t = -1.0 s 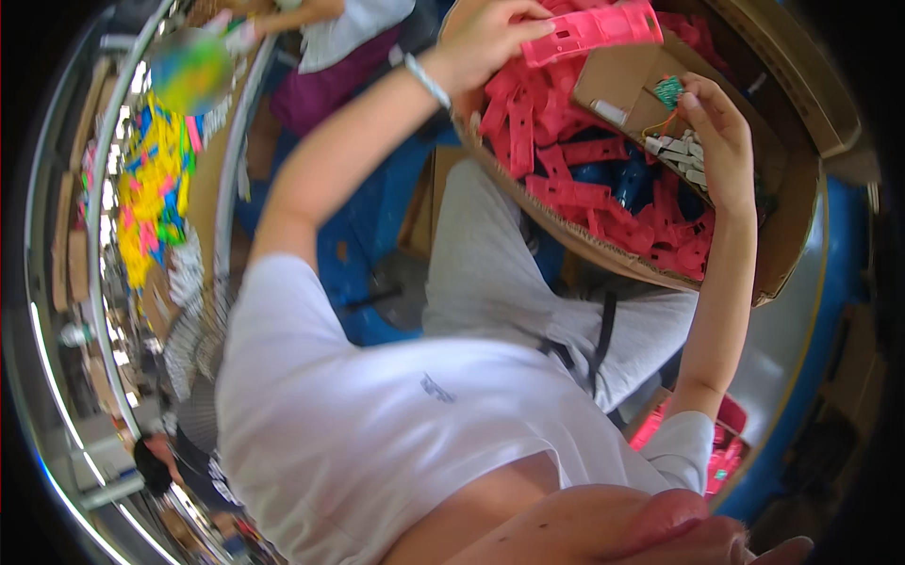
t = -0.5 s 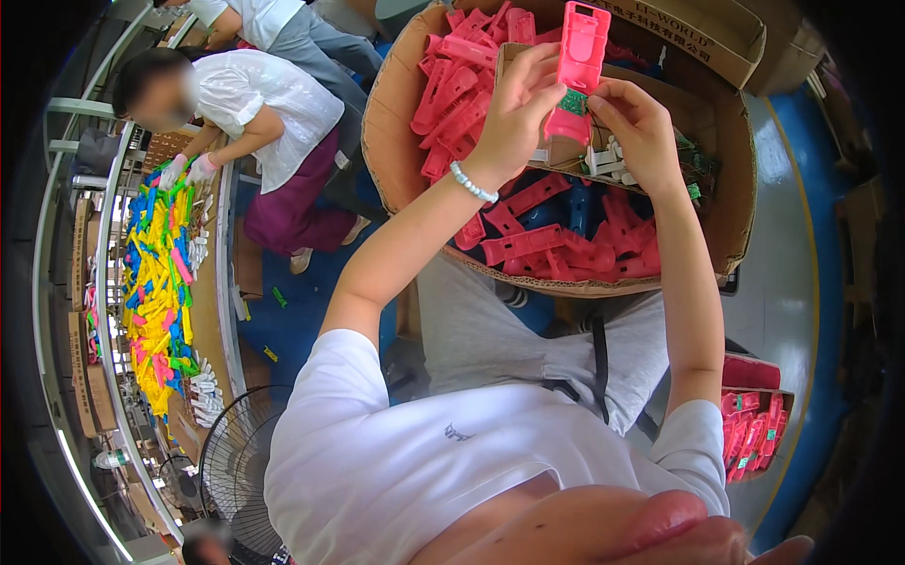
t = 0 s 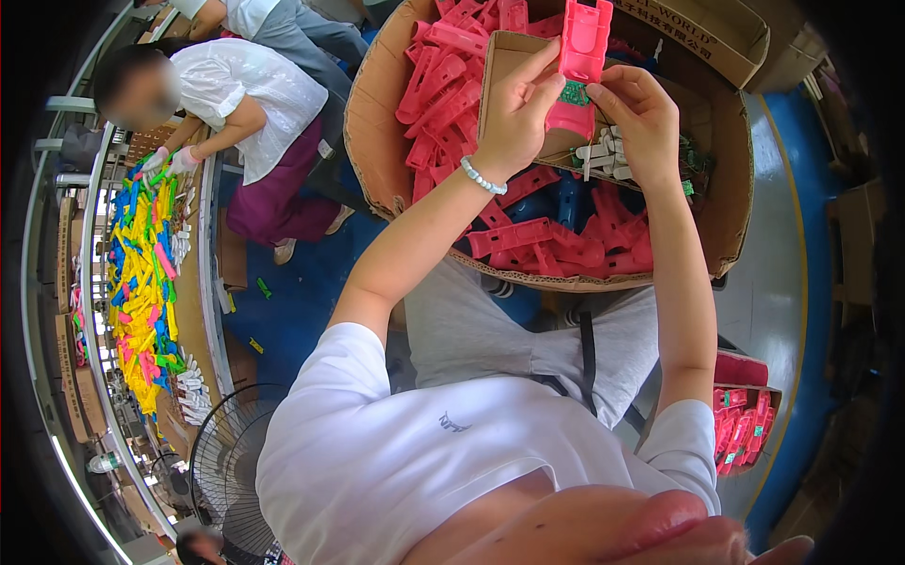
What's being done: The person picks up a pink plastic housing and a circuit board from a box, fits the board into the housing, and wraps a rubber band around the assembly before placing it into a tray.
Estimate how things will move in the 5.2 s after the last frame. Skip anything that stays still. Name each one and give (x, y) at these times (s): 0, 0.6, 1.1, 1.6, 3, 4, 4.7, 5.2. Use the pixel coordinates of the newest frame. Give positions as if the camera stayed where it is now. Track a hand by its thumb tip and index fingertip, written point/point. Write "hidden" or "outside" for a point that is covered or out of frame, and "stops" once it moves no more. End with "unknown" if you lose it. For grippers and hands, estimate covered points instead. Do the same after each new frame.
pink plastic housing: (580, 68) (586, 68) (576, 70) (532, 52) (551, 74) (581, 90) (602, 165) (668, 302)
green circuit board with wired white piece: (574, 93) (582, 99) (576, 92) (539, 68) (558, 94) hidden (579, 194) (629, 334)
left hand: (562, 80)/(562, 41) (571, 85)/(566, 50) (560, 71)/(571, 39) (514, 46)/(531, 24) (544, 83)/(556, 51) (573, 102)/(577, 72) (580, 162)/(599, 108) (641, 321)/(668, 268)
right hand: (593, 84)/(596, 75) (598, 88)/(599, 76) (599, 84)/(600, 77) (587, 121)/(589, 109) (622, 72)/(626, 64) (621, 77)/(608, 50) (669, 111)/(679, 63) (688, 265)/(691, 237)

